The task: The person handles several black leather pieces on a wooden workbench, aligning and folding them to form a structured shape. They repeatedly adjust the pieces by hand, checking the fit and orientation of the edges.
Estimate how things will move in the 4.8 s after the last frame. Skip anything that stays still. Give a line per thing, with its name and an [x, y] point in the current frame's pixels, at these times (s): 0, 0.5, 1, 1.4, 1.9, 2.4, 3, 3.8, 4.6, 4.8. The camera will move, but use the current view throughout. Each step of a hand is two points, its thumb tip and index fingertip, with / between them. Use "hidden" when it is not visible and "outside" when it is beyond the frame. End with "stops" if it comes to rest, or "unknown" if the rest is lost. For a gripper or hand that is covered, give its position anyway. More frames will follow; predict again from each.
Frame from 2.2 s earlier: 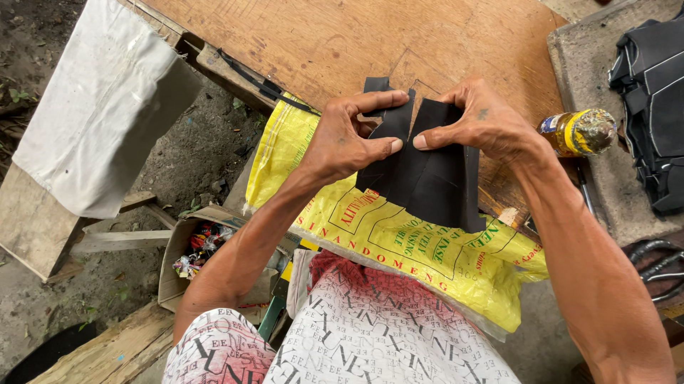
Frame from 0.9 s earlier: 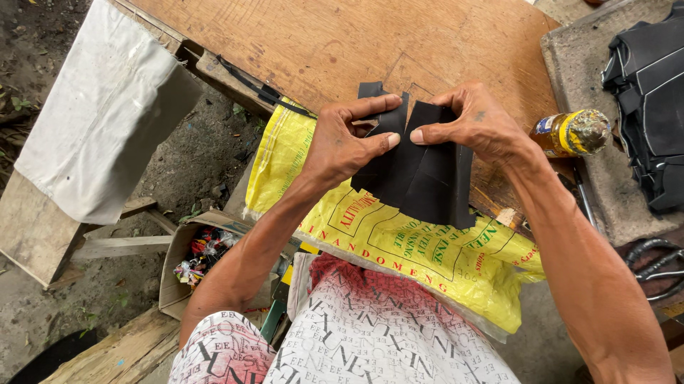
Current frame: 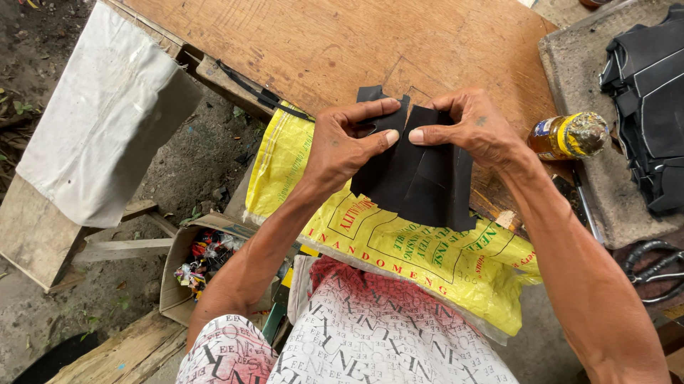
left hand: [395, 136]/[396, 104] [399, 136]/[396, 104] [393, 128]/[393, 102] [394, 125]/[392, 99] [394, 124]/[390, 97] [395, 124]/[391, 96] [393, 126]/[393, 95] [395, 121]/[394, 91] [390, 116]/[390, 94] [388, 116]/[387, 97]
right hand: [417, 138]/[416, 127] [415, 137]/[413, 128] [416, 128]/[415, 122] [416, 123]/[419, 119] [414, 119]/[418, 115] [411, 121]/[417, 116] [410, 122]/[412, 118] [411, 121]/[412, 116] [410, 119]/[406, 113] [408, 119]/[405, 116]

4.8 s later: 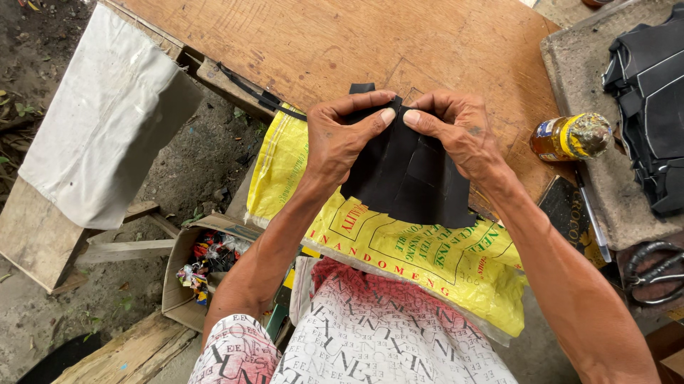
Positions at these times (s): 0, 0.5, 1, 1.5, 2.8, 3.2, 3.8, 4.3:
left hand: [389, 115]/[388, 96] [390, 117]/[389, 97] [387, 117]/[383, 98] [390, 121]/[370, 86] [391, 134]/[386, 112] [392, 134]/[384, 116] [394, 136]/[393, 121] [397, 139]/[392, 123]
right hand: [409, 118]/[406, 115] [407, 120]/[405, 117] [410, 119]/[409, 117] [406, 121]/[410, 123] [408, 141]/[413, 129] [406, 143]/[421, 134] [407, 147]/[425, 137] [408, 142]/[430, 136]

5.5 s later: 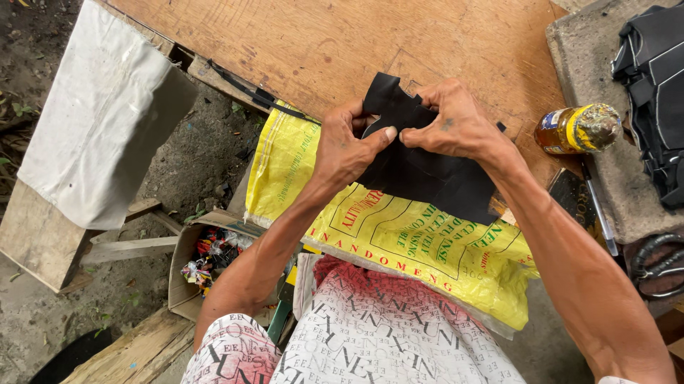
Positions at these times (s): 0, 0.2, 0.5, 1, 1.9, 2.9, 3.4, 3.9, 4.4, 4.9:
black leather panel: [427, 157] [432, 152] [428, 152] [438, 159] [439, 174] [447, 133] [449, 120] [459, 116] [462, 99] outside
left hand: [391, 132]/[387, 115] [389, 139]/[383, 112] [391, 137]/[385, 117] [396, 142]/[382, 117] [388, 179]/[383, 158] [375, 142]/[374, 112] [373, 141]/[376, 110] [378, 131]/[374, 122] [421, 131]/[414, 99] unknown
right hand: [406, 132]/[430, 124] [408, 136]/[442, 130] [407, 142]/[443, 129] [409, 140]/[424, 129] [409, 192]/[424, 178] [393, 147]/[394, 108] [386, 124]/[401, 85] [448, 171]/[446, 159] [463, 148]/[473, 126] [461, 140]/[474, 118]

